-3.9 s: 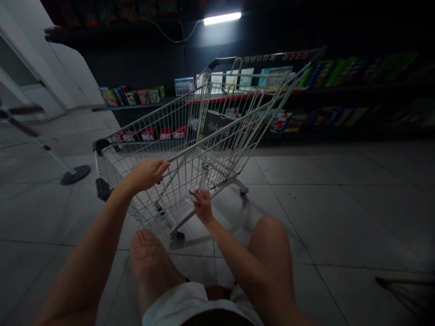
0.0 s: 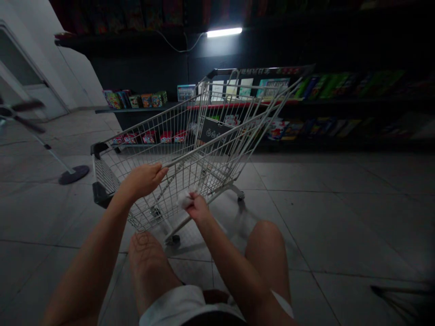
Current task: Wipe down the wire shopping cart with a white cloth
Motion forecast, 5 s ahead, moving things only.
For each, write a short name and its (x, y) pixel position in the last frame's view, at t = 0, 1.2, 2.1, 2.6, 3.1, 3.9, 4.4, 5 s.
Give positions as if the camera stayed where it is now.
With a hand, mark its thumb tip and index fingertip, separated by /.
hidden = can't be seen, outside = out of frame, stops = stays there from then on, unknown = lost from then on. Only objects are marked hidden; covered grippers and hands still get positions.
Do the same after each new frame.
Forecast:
wire shopping cart: (192, 156) (182, 155) (181, 155) (182, 155) (181, 155) (178, 154) (166, 159) (158, 161)
white cloth: (186, 199) (183, 192) (202, 166) (208, 175) (200, 193) (212, 179) (211, 159) (229, 134)
left hand: (167, 169)/(160, 178) (167, 158)/(162, 168) (166, 158)/(162, 167) (167, 157)/(161, 168) (168, 156)/(162, 165) (165, 158)/(159, 168) (143, 163)/(136, 175) (177, 142)/(172, 142)
right hand: (191, 182)/(190, 180) (184, 194)/(178, 190) (202, 179)/(196, 168) (206, 188)/(202, 179) (201, 181)/(204, 179) (213, 185)/(212, 173) (209, 171)/(207, 157) (225, 151)/(222, 133)

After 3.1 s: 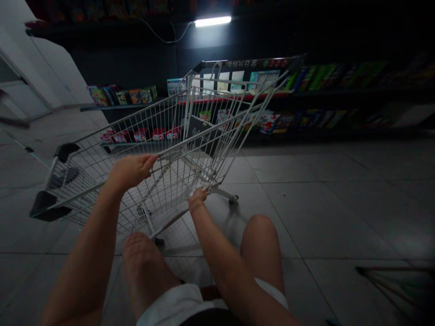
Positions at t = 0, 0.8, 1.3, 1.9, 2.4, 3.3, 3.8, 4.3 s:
wire shopping cart: (170, 156) (167, 155) (155, 161) (145, 164) (140, 163) (146, 164) (146, 167) (144, 168)
white cloth: (194, 193) (205, 178) (202, 158) (219, 131) (275, 62) (203, 159) (185, 209) (186, 195)
left hand: (156, 158)/(152, 167) (153, 160)/(148, 171) (129, 167)/(123, 180) (164, 143)/(160, 143) (178, 141)/(168, 149) (166, 148)/(157, 156) stops
right hand: (195, 180)/(197, 178) (206, 184)/(205, 172) (202, 170)/(198, 156) (216, 149)/(212, 131) (262, 90)/(267, 59) (201, 174)/(196, 164) (185, 215)/(184, 211) (186, 183)/(185, 189)

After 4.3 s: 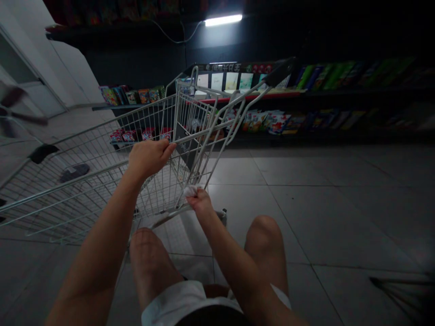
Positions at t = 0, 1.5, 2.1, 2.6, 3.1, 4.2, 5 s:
wire shopping cart: (153, 163) (154, 161) (157, 159) (160, 151) (164, 145) (185, 130) (166, 140)
white cloth: (192, 191) (237, 134) (223, 158) (213, 160) (201, 163) (174, 157) (191, 112)
left hand: (174, 145)/(165, 151) (171, 153)/(157, 165) (157, 158)/(150, 145) (172, 156)/(163, 159) (149, 144)/(150, 151) (140, 144)/(144, 133) (108, 156)/(107, 147)
right hand: (192, 180)/(191, 186) (240, 134)/(240, 127) (223, 167)/(223, 157) unknown

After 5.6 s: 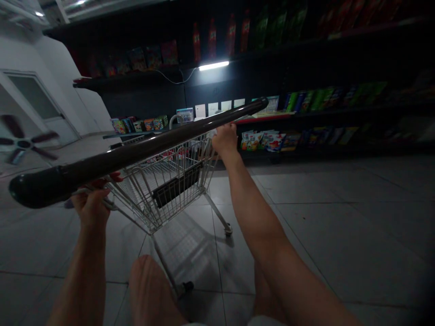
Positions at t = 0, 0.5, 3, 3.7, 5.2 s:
white cloth: (221, 130) (188, 180) (180, 158) (186, 151) hidden
right hand: (214, 133)/(209, 123) (190, 188)/(185, 174) (175, 164)/(173, 151) (181, 168)/(176, 151) unknown

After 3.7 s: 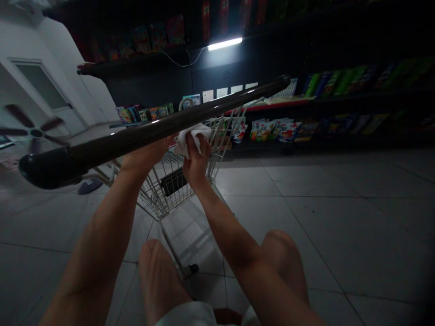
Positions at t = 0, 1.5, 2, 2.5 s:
white cloth: (193, 139) hidden hidden (235, 130)
left hand: (178, 136)/(168, 133) (148, 144)/(142, 134) (151, 145)/(146, 136) (149, 145)/(143, 132)

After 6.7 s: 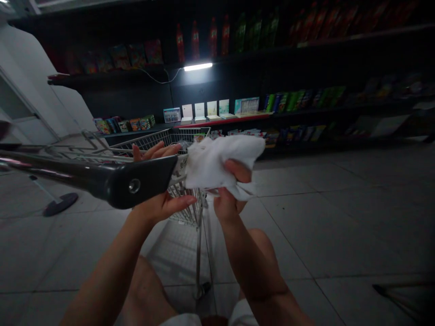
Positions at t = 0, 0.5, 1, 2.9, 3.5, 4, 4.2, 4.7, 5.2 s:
wire shopping cart: (156, 177) (172, 170) (164, 170) (165, 169) (163, 170) (156, 171) stops
white cloth: (221, 163) (193, 181) (180, 190) hidden (177, 179) (171, 194) (167, 194) (196, 157) (177, 193)
left hand: (192, 201)/(186, 150) (175, 189)/(170, 168) (125, 181)/(127, 165) (118, 170)/(117, 166) (108, 175)/(104, 172) (82, 184)/(71, 178) (86, 212)/(89, 207) (160, 162)/(151, 167) (149, 168)/(140, 174)

